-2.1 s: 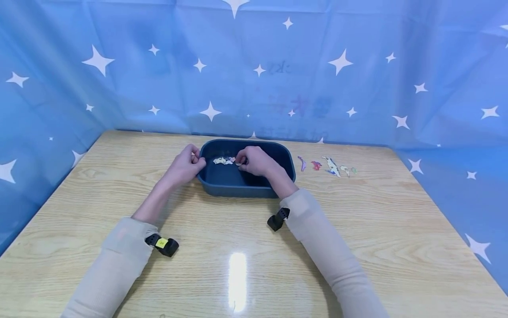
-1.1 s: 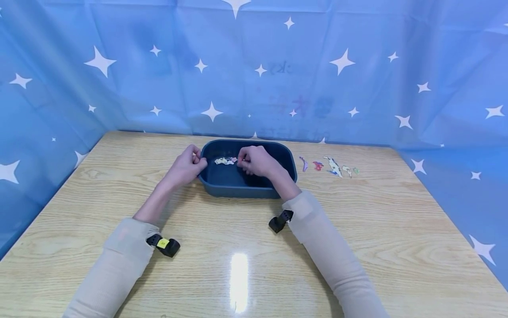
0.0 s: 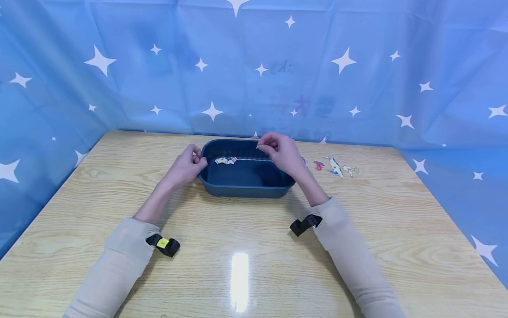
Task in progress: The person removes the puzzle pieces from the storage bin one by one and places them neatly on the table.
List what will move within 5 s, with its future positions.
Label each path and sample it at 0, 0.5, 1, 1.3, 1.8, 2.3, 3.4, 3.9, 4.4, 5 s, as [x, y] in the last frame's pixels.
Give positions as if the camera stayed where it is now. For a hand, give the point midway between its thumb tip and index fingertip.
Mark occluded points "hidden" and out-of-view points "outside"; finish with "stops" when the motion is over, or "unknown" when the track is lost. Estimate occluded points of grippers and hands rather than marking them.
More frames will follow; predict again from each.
small thin pale puzzle piece: [257, 147] [290, 146] [308, 169] [308, 176] [306, 181] stops
small pink and white puzzle piece: [233, 159] [233, 159] [233, 159] [233, 159] [233, 159] [233, 159] [233, 159] [233, 159] [233, 160] [236, 170]
right hand: [265, 145] [298, 143] [316, 169] [316, 175] [313, 179] [316, 172] [271, 149] [246, 157] [240, 161] [242, 171]

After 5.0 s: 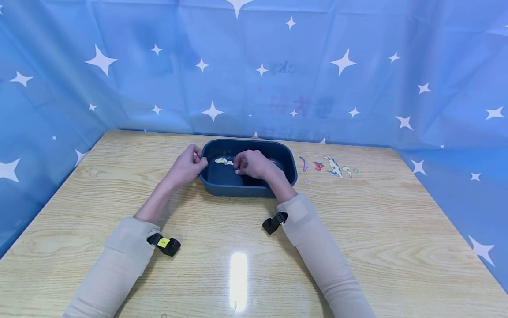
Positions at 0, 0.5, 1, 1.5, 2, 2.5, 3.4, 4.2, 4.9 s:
small pink and white puzzle piece: [237, 170] [237, 171] [242, 164] [273, 155] [308, 169] [314, 181] stops
right hand: [242, 171] [242, 172] [249, 163] [281, 154] [318, 167] [325, 179] [325, 178] [303, 155] [266, 146]

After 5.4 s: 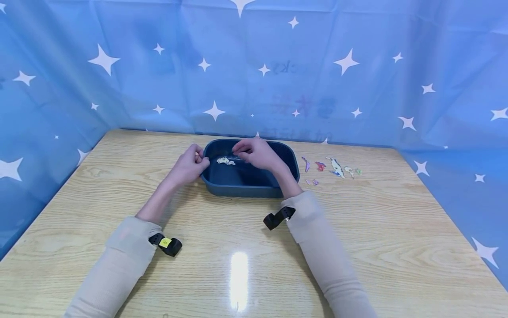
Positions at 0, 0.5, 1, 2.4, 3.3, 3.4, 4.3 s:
purple puzzle piece with pale back: [231, 163] [231, 163] [228, 166] [223, 179] [235, 168] [238, 166] [278, 149]
right hand: [242, 152] [239, 161] [237, 167] [232, 178] [244, 167] [246, 165] [285, 149]

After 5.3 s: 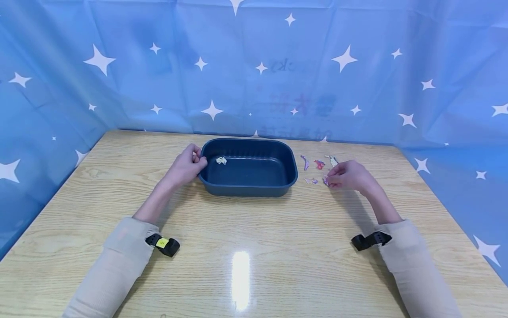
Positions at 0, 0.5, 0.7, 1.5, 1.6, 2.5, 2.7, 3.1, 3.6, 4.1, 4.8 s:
right hand: [334, 179] [330, 181] [331, 179] [317, 161] [313, 158] [270, 150] [260, 151] [241, 155] [225, 156] [223, 160] [225, 161]

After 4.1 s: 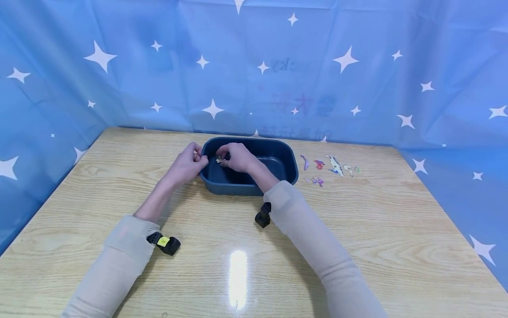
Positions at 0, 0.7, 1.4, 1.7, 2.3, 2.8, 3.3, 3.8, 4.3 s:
rounded white patterned puzzle piece: [220, 160] [223, 158] [234, 158] [243, 156] [285, 154] [319, 166] [335, 175] [330, 180] [330, 180]
right hand: [224, 159] [226, 160] [236, 159] [246, 158] [288, 155] [324, 168] [340, 178] [336, 183] [337, 178]

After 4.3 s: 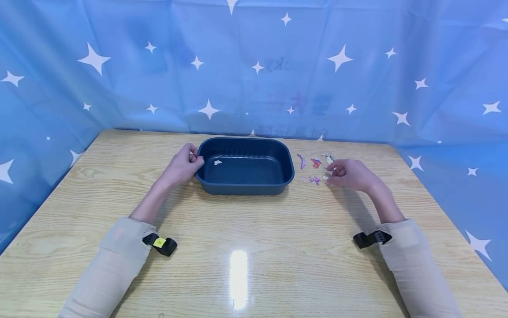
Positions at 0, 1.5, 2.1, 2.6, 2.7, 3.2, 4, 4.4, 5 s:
small cream wedge-shaped puzzle piece: [217, 163] [217, 163] [217, 163] [217, 163] [216, 163] [218, 166] [218, 158] [231, 152] [262, 150]
right hand: [333, 176] [254, 153] [229, 154] [221, 158] [221, 159] [222, 165] [221, 156] [237, 150] [270, 152]

